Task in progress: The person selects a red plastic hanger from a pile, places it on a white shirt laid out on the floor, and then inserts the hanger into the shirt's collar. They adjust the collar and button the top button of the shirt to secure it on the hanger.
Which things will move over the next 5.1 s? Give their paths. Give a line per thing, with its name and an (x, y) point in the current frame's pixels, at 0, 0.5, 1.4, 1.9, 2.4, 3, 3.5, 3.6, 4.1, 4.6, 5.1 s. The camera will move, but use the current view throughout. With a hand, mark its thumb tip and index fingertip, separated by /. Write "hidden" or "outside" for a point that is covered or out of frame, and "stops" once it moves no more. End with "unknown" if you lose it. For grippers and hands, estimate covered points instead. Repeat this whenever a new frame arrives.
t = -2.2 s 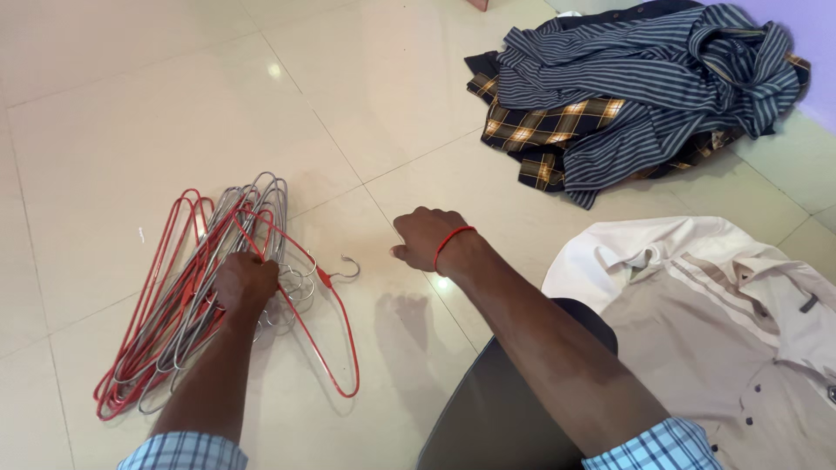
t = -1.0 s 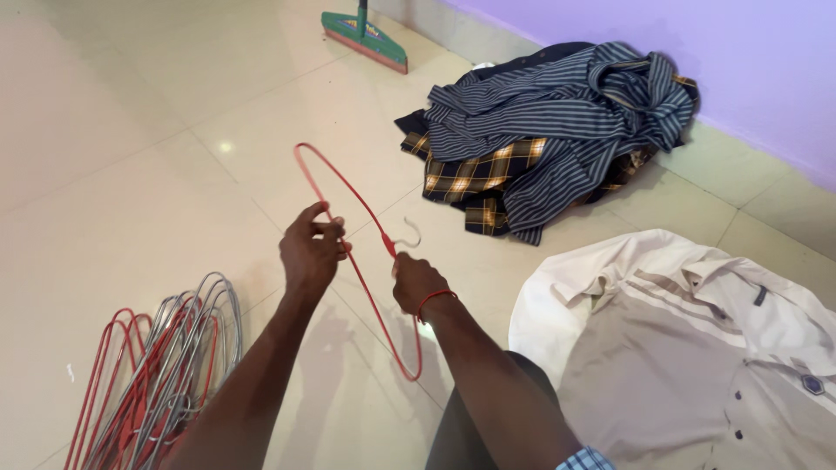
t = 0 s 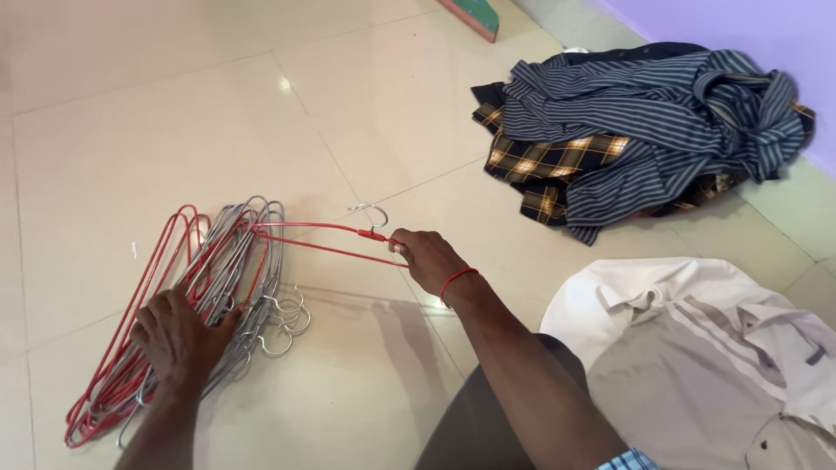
red hanger with metal hook: (366, 245) (352, 256) (471, 209) (470, 192) (581, 175) (744, 329) (825, 452) (831, 453) outside outside outside
bunch of red and grey hangers: (193, 313) (213, 311) (450, 229) (589, 237) stops
left hand: (238, 316)/(177, 295) (262, 329)/(192, 310) (445, 235)/(424, 231) (448, 197)/(455, 207) (577, 127)/(562, 170) (677, 258)/(687, 270) (703, 337)/(696, 330) (703, 341)/(696, 335) (702, 343)/(697, 334) (698, 368)/(696, 366) (692, 348)/(687, 349)
right hand: (400, 247)/(396, 250) (385, 253)/(385, 262) (487, 225)/(485, 216) (518, 209)/(514, 194) (582, 201)/(612, 214) (826, 458)/(804, 448) outside outside outside outside outside

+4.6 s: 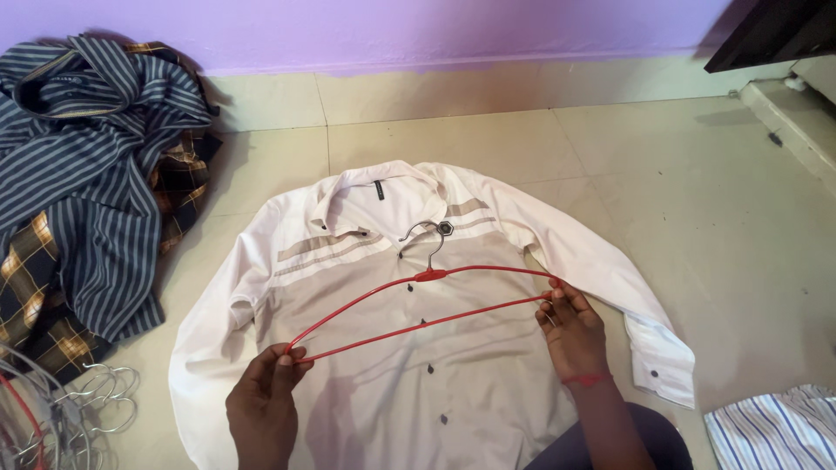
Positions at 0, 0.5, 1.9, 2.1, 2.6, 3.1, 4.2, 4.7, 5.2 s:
red hanger with metal hook: (428, 298) (408, 291) (383, 299) (386, 294) (363, 304) (372, 297) (358, 355) (355, 350) (379, 353)
left hand: (284, 359)/(290, 348) (256, 358)/(268, 349) (235, 362)/(246, 360) (238, 357)/(255, 353) (249, 362)/(233, 352) (273, 359)/(250, 341) (339, 337)/(337, 334) (336, 330)/(333, 322) (365, 341)/(363, 329)
right hand: (556, 295)/(551, 285) (543, 292)/(532, 285) (522, 295)/(509, 291) (524, 290)/(518, 291) (501, 301)/(491, 304) (501, 300)/(496, 304) (467, 317)/(473, 308) (466, 320)/(467, 317) (454, 331)/(460, 317)

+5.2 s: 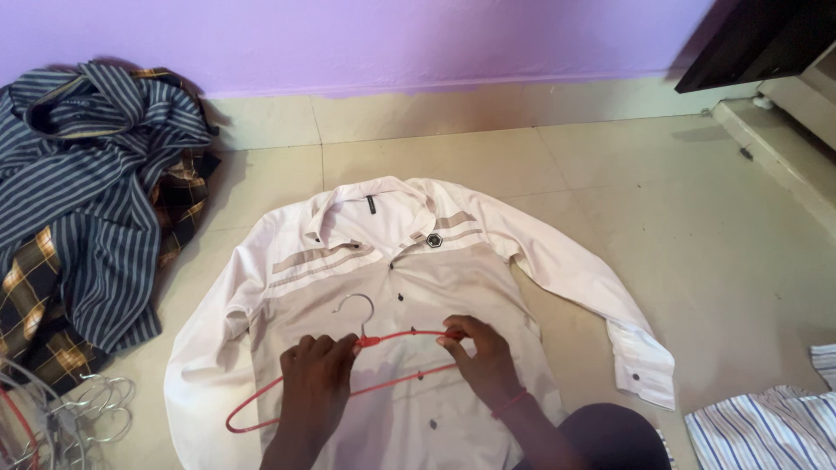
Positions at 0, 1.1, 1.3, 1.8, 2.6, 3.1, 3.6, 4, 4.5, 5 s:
red hanger with metal hook: (370, 363) (383, 366) (386, 365) (402, 344) (414, 353) (392, 360) (397, 346) (388, 335) (374, 325) (385, 324)
left hand: (355, 351)/(354, 340) (343, 353)/(345, 351) (346, 353)/(346, 345) (336, 344)/(333, 337) (349, 357)/(352, 349) (373, 366)/(375, 358) (381, 375)/(383, 363) (375, 378)/(380, 364) (368, 374)/(373, 357) (388, 374)/(375, 356)
right hand: (442, 341)/(448, 327) (444, 342)/(455, 332) (449, 334)/(458, 330) (462, 323)/(468, 315) (446, 332)/(446, 323) (423, 356)/(423, 342) (425, 357)/(426, 357) (423, 359)/(423, 360) (421, 362)/(414, 354) (435, 347)/(425, 351)

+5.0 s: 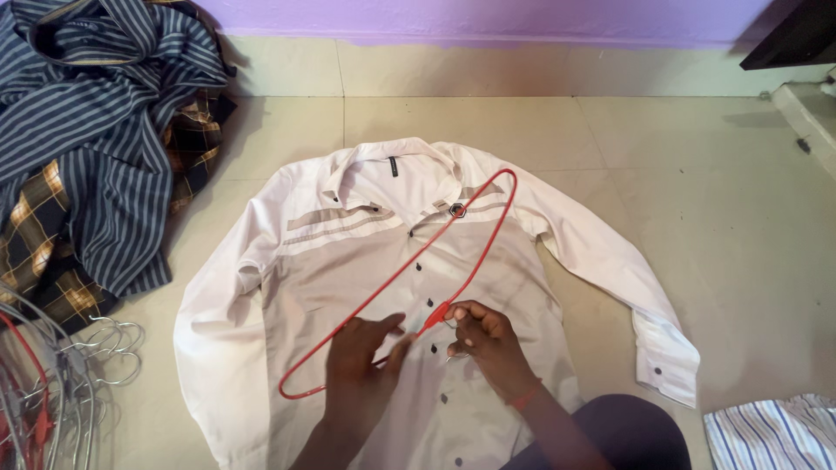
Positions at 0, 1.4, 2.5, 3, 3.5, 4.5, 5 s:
red hanger with metal hook: (411, 290) (417, 311) (437, 341) (420, 338) (408, 343) (392, 356) (402, 333)
left hand: (413, 341)/(400, 321) (399, 342)/(388, 342) (419, 392)/(421, 385) (400, 344)/(398, 328) (392, 327)/(400, 327) (388, 329)/(387, 348) (389, 326)/(392, 334)
right hand: (459, 317)/(448, 320) (465, 312)/(457, 305) (455, 311)/(463, 307) (452, 316)/(455, 314) (441, 324)/(445, 323) (421, 337)/(426, 335) (436, 328)/(437, 325)

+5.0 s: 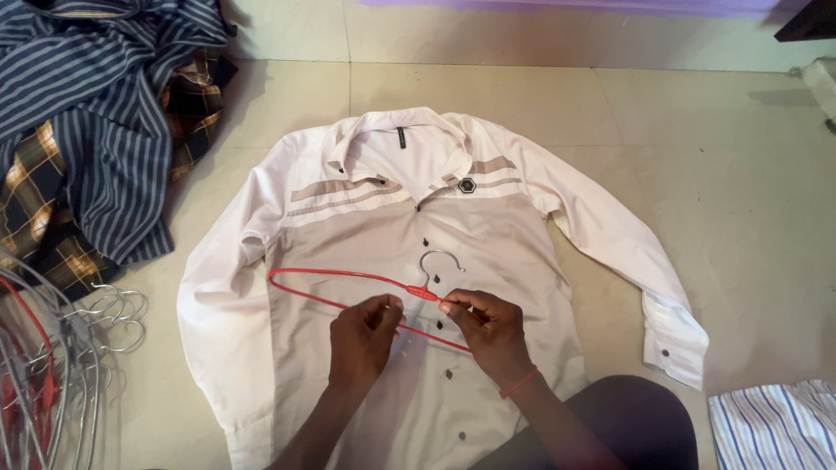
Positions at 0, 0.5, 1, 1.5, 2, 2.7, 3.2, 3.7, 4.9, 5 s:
red hanger with metal hook: (409, 311) (407, 318) (404, 314) (389, 335) (418, 311) (407, 319) (400, 324) (412, 315) (429, 273) (430, 268)
left hand: (396, 304)/(398, 311) (397, 299)/(406, 301) (401, 307)/(410, 313) (399, 307)/(408, 316) (419, 313)/(421, 316) (412, 308)/(382, 313) (411, 312)/(384, 317) (413, 305)/(412, 296) (402, 293)/(408, 293) (400, 292)/(407, 291)
right hand: (445, 307)/(446, 304) (442, 309)/(443, 308) (438, 316)/(436, 305) (422, 346)/(416, 334) (446, 298)/(450, 295) (435, 308)/(437, 303) (431, 314)/(432, 311) (446, 301)/(445, 296) (501, 256)/(489, 259) (513, 247)/(508, 248)

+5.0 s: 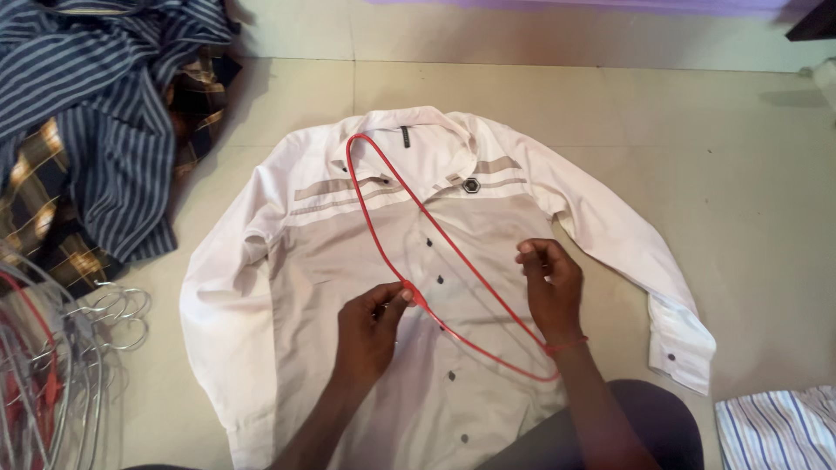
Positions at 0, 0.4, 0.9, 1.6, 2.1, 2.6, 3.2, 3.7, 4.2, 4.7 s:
red hanger with metal hook: (435, 268) (441, 266) (452, 270) (451, 279) (422, 265) (418, 266) (420, 274) (414, 301) (416, 305) (419, 306)
left hand: (405, 292)/(412, 291) (424, 299)/(426, 297) (434, 314)/(437, 306) (424, 320)/(427, 309) (400, 290)/(408, 299) (405, 295)/(407, 293) (396, 301)/(394, 289) (404, 326)/(396, 324) (410, 336)/(404, 333) (405, 324)/(409, 317)
right hand: (519, 247)/(514, 247) (434, 300)/(439, 288) (439, 303)/(444, 301) (431, 313)/(437, 310) (437, 313)/(439, 297) (443, 311)/(442, 303) (450, 309)/(445, 304) (449, 315)/(443, 312) (428, 336)/(429, 325) (428, 337)/(432, 331)

